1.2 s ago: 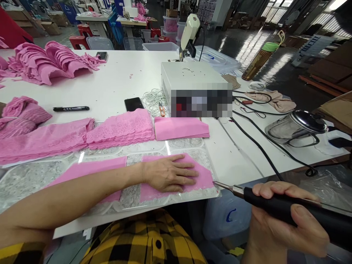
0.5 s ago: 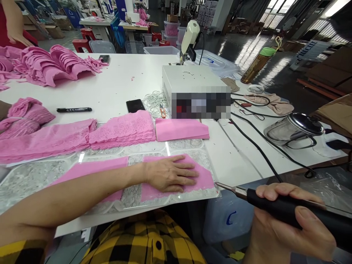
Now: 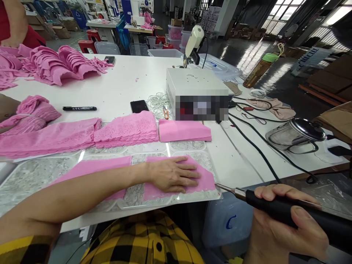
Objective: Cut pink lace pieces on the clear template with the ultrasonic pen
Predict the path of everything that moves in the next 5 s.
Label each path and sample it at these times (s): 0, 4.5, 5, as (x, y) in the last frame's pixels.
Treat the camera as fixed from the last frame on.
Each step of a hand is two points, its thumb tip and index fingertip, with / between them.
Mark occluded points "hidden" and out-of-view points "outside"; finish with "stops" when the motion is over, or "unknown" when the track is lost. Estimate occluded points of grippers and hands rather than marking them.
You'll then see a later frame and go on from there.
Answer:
left hand: (185, 193)/(198, 188) (138, 204)/(147, 212) (131, 198)/(146, 196)

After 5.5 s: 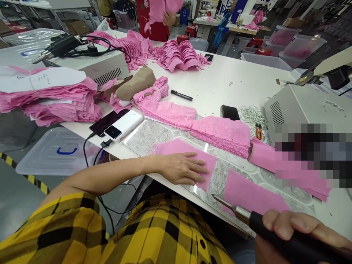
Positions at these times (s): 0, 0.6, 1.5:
black ultrasonic cutting pen: (297, 243) (287, 231) (288, 231)
right hand: (313, 248)/(304, 232) (298, 235)/(294, 222) (291, 235)/(294, 218)

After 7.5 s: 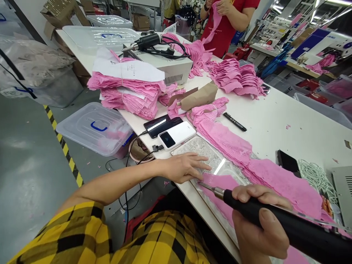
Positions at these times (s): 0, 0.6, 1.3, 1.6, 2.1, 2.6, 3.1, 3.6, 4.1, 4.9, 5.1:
black ultrasonic cutting pen: (278, 221) outside outside outside outside outside outside (343, 222) (334, 216) stops
left hand: (196, 176)/(202, 184) (199, 179)/(205, 178) (252, 223)/(256, 219) (271, 245)/(277, 229) (267, 246)/(275, 231) (269, 247)/(276, 233) (262, 238)/(264, 218) (207, 190)/(216, 185) (215, 201)/(223, 188) (219, 205)/(227, 188) (221, 205)/(227, 188)
right hand: (262, 208)/(262, 203) (337, 237)/(343, 225) outside outside outside outside outside (310, 197)/(313, 194) (308, 198)/(313, 195) (305, 197)/(310, 194) (303, 196)/(306, 194)

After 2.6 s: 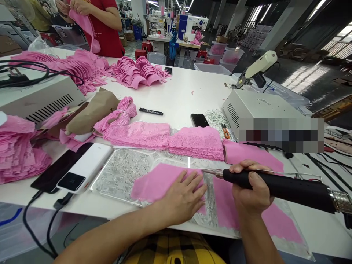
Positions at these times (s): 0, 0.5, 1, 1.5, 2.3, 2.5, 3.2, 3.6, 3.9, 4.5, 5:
black ultrasonic cutting pen: (276, 186) (246, 179) (201, 163) (198, 161) (198, 162) (198, 161) (182, 171) (191, 165) (189, 168) (184, 169) (178, 173)
left hand: (205, 201)/(206, 185) (192, 205)/(190, 186) (141, 203)/(147, 191) (152, 207)/(154, 188) (158, 206)/(159, 184) (158, 205)/(159, 184) (136, 218)/(138, 200) (137, 220)/(140, 201) (137, 220)/(139, 200) (139, 222)/(140, 200) (138, 223)/(140, 201)
right hand: (249, 175)/(251, 170) (245, 176)/(246, 167) (186, 157)/(189, 152) (186, 158)/(190, 153) (185, 158)/(189, 153) (185, 158)/(188, 155) (176, 166)/(179, 160) (183, 163)/(184, 158) (179, 165)/(181, 160) (175, 166)/(177, 162) (168, 169)/(172, 166)

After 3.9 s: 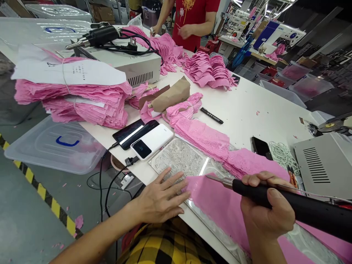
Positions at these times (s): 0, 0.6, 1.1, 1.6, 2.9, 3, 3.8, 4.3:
black ultrasonic cutting pen: (287, 204) (283, 203) (274, 203) (261, 202) (258, 205) (279, 208) (345, 238) (341, 233)
left hand: (183, 211)/(190, 194) (185, 213)/(190, 194) (184, 214)/(189, 194) (181, 220)/(187, 200) (178, 219)/(185, 200) (177, 218)/(186, 201) (184, 206)/(195, 197) (183, 205)/(195, 197)
right hand: (267, 192)/(270, 187) (265, 191)/(267, 187) (256, 190)/(258, 188) (244, 190)/(245, 183) (240, 191)/(241, 188) (260, 194)/(260, 188) (303, 208)/(305, 205) (297, 203)/(300, 202)

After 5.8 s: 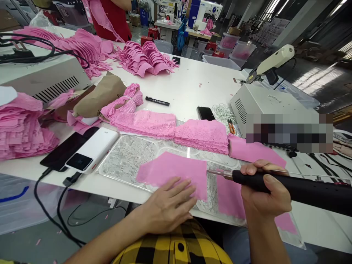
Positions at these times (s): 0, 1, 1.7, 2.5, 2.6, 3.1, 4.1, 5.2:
black ultrasonic cutting pen: (287, 188) (294, 199) (302, 203) (305, 188) (303, 187) (304, 185) outside outside
left hand: (190, 215)/(197, 199) (200, 223)/(204, 205) (201, 224)/(206, 206) (238, 219)/(236, 196) (238, 218)/(235, 197) (237, 220)/(236, 198) (251, 216)/(251, 199) (263, 214)/(263, 195)
right hand: (265, 178)/(265, 172) (274, 193)/(272, 184) (277, 194)/(276, 185) (287, 181)/(287, 173) (285, 180)/(285, 172) (281, 177)/(282, 170) outside outside

